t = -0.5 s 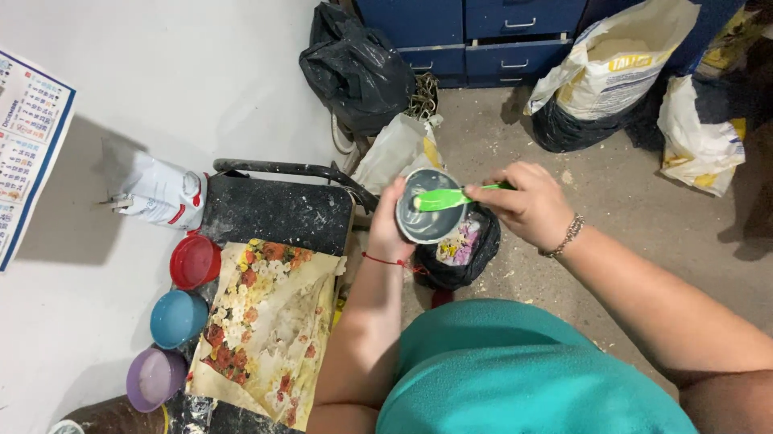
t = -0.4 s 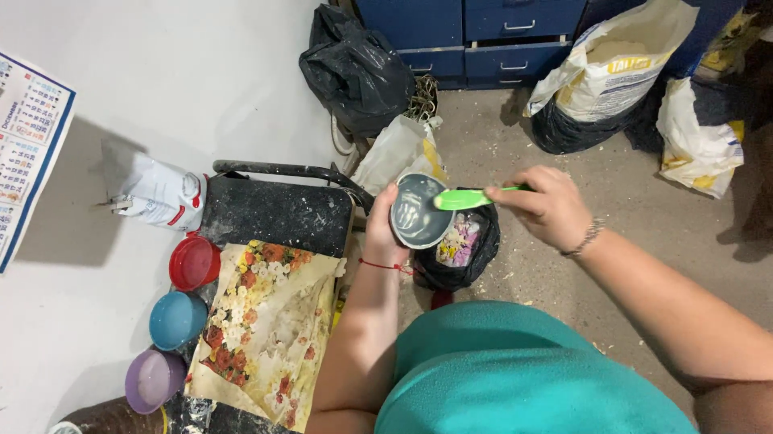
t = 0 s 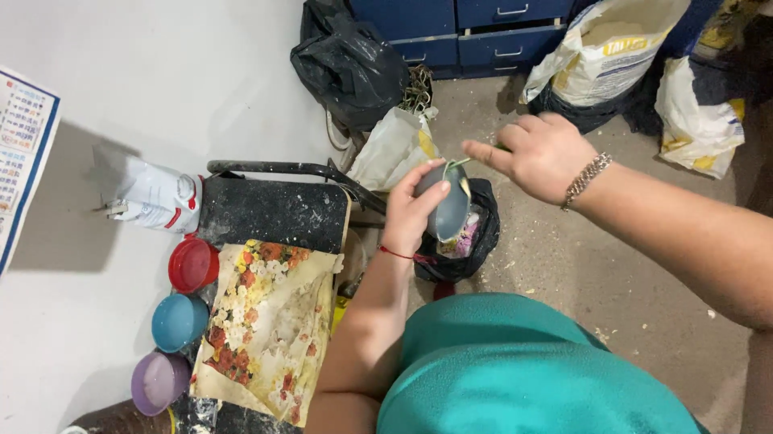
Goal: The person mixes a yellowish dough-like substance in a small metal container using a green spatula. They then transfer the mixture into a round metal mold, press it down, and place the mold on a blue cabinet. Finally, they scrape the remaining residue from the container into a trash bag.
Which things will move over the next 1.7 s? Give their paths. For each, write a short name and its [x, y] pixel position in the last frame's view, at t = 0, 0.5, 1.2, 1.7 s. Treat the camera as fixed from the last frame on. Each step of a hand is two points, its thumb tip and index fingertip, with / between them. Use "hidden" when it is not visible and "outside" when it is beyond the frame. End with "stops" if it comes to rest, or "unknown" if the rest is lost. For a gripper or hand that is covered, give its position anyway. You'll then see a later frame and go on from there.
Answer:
small gray metal bowl: [443, 201] [412, 186] [415, 194] [393, 190]
green spatula: [458, 164] [437, 235] [461, 173] [420, 239]
left hand: [449, 187]/[443, 164] [407, 218]/[398, 159] [424, 183]/[407, 164] [377, 216]/[377, 169]
right hand: [498, 151]/[470, 144] [461, 252]/[438, 242] [494, 174]/[478, 165] [441, 248]/[422, 247]

